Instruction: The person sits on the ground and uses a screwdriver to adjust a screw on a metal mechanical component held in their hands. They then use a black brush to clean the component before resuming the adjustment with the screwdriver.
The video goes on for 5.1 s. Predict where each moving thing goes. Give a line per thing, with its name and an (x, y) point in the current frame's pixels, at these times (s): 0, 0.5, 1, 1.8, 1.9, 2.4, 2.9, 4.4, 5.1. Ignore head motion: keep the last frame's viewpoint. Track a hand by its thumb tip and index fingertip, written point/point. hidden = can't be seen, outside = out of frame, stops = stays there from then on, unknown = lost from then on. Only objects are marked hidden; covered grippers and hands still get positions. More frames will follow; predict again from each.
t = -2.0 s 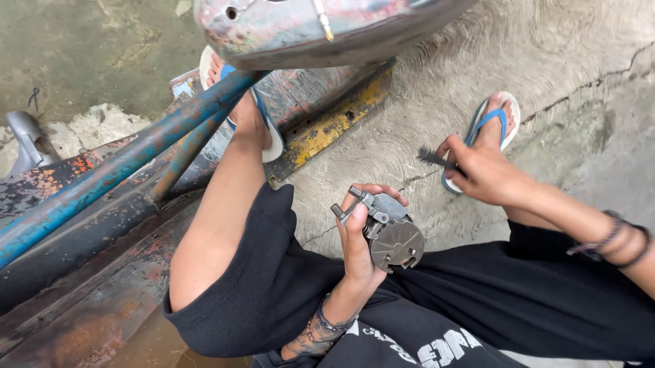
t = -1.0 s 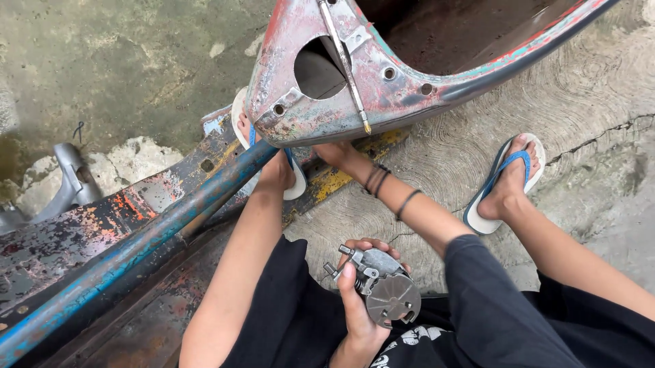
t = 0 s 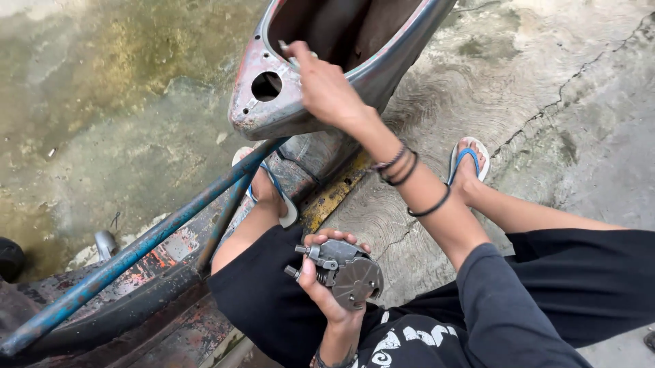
metal mechanical component: (344, 273) (381, 312) (364, 279) (425, 306) (421, 316) (468, 360) outside outside outside
thin metal screwdriver: (292, 57) (369, 81) (434, 157) outside outside outside outside outside outside
left hand: (308, 259)/(326, 245) (344, 296)/(361, 273) (325, 259)/(346, 241) (410, 285)/(440, 269) (406, 296)/(435, 280) (456, 349)/(480, 321) outside/(515, 358) outside outside
right hand: (314, 83)/(289, 56) (401, 80)/(370, 80) (447, 162)/(442, 160) outside/(536, 338) outside/(492, 345) outside outside outside outside

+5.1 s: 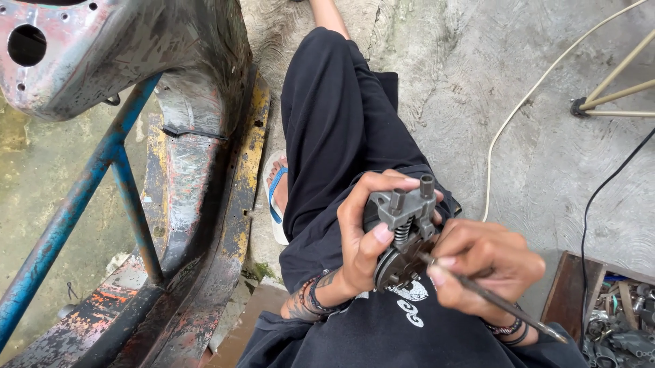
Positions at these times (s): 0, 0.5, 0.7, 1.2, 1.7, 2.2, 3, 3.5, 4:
metal mechanical component: (406, 234) (403, 233) (396, 224) (382, 215) (331, 195) (318, 221) stops
thin metal screwdriver: (492, 298) (490, 296) (485, 284) (492, 261) (469, 263) (427, 260) (424, 266) (423, 268) (423, 256)
left hand: (389, 226)/(412, 188) (387, 226)/(411, 188) (384, 216)/(406, 178) (360, 197)/(394, 172) (307, 187)/(319, 154) (300, 221)/(316, 179) (306, 231)/(317, 189) (307, 235)/(314, 193) (305, 233)/(310, 191)
right hand: (428, 265)/(459, 277) (423, 265)/(450, 278) (423, 251)/(456, 264) (447, 243)/(460, 240) (416, 238)/(426, 240) (363, 249)/(383, 248) (355, 257)/(389, 256) (353, 253)/(390, 255) (362, 239)/(398, 244)

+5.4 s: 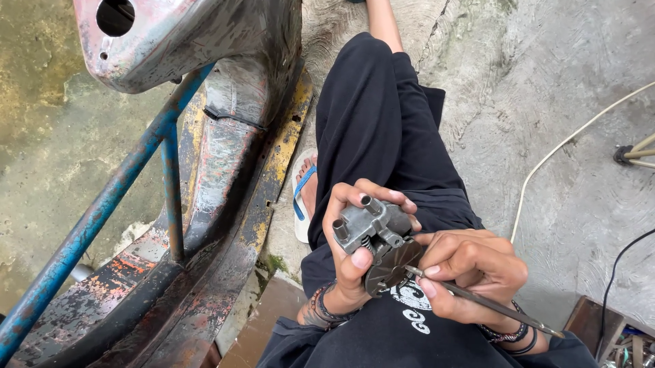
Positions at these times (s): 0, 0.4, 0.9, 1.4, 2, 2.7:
right hand: (417, 278)/(439, 279) (417, 283)/(449, 285) (416, 275)/(452, 281) (419, 265)/(451, 270) stops

